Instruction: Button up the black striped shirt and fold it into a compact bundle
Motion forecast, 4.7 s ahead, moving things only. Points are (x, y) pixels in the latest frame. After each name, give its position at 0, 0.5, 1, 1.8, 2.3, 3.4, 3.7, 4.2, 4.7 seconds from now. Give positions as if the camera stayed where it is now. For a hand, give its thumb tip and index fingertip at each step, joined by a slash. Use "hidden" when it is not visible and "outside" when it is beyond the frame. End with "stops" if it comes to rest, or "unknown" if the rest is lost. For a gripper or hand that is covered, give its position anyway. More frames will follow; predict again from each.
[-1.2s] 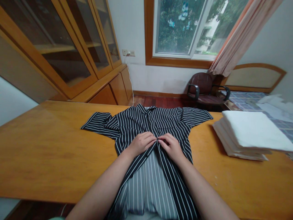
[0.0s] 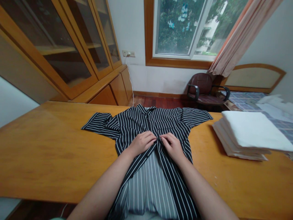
left hand: (154, 140)/(157, 139) (150, 137)/(153, 133) (142, 140)/(146, 135) (143, 135)/(145, 128) (144, 145)/(144, 142) (154, 144)/(156, 144) (150, 144)/(152, 145) (155, 146)/(157, 144) (157, 145)/(156, 145)
right hand: (163, 139)/(160, 139) (164, 143)/(161, 140) (162, 148)/(158, 139) (163, 134)/(160, 130) (160, 146)/(160, 144) (164, 150)/(165, 150) (165, 147)/(165, 149) (160, 147)/(161, 145) (163, 143)/(162, 144)

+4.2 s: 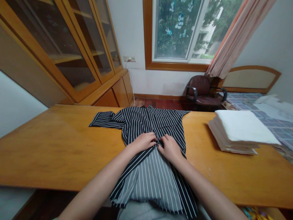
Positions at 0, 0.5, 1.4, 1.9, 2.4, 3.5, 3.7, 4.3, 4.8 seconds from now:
right hand: (160, 144)/(160, 142) (163, 140)/(161, 141) (165, 138)/(163, 139) (164, 139)/(161, 139) (164, 139)/(161, 139) (163, 139)/(160, 138) stops

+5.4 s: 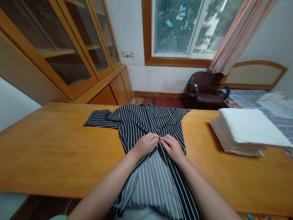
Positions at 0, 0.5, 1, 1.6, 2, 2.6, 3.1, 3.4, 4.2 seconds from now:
left hand: (157, 142)/(160, 141) (157, 143)/(160, 141) (157, 143)/(160, 141) (158, 145)/(161, 144) (158, 145)/(161, 144) (157, 144)/(160, 143) (156, 143)/(159, 142) (151, 134)/(154, 133) (139, 144)/(141, 135)
right hand: (162, 141)/(156, 139) (161, 141)/(157, 140) (162, 140)/(160, 140) (162, 140)/(162, 144) (162, 139)/(163, 144) (162, 139)/(163, 143) (162, 139)/(162, 141) (163, 139)/(162, 141) (164, 144)/(160, 137)

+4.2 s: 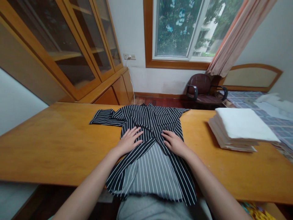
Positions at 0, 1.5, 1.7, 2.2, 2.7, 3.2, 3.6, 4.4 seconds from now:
black striped shirt: (151, 144) (150, 138) stops
left hand: (141, 141)/(143, 132) (146, 145)/(146, 147) (155, 146)/(154, 147) (156, 140)/(157, 141) (158, 144)/(159, 143) (159, 145)/(159, 145) stops
right hand: (165, 141)/(160, 135) (163, 149)/(166, 146) (164, 148)/(167, 147) (168, 144)/(167, 145) (171, 139)/(170, 141) (166, 144)/(166, 142) (169, 141)/(167, 141) (169, 141)/(168, 139)

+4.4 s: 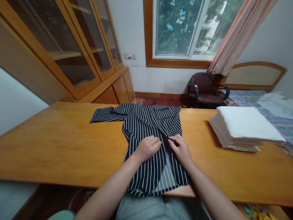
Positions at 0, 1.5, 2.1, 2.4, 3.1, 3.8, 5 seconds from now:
right hand: (169, 141)/(168, 139) (166, 142)/(163, 143) (166, 142)/(163, 143) (166, 142)/(163, 145) (165, 143)/(161, 142) (165, 144)/(161, 142) (169, 141)/(166, 141)

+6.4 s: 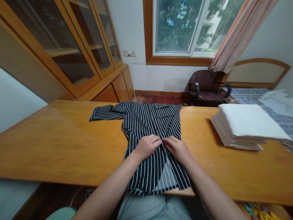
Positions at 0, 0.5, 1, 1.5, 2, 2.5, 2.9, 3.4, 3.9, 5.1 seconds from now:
left hand: (159, 143)/(160, 143) (159, 143)/(161, 143) (160, 143)/(160, 143) (159, 143)/(160, 143) (159, 143)/(160, 143) (159, 144)/(160, 143) (159, 144)/(159, 143) (158, 142)/(159, 142) (153, 137)/(154, 138) (157, 156)/(157, 155)
right hand: (165, 143)/(161, 140) (165, 144)/(161, 141) (165, 144)/(162, 141) (165, 144)/(163, 142) (165, 143)/(163, 142) (166, 143)/(163, 142) (166, 143)/(164, 142) (167, 141)/(163, 141) (166, 143)/(164, 145) (166, 142)/(165, 144)

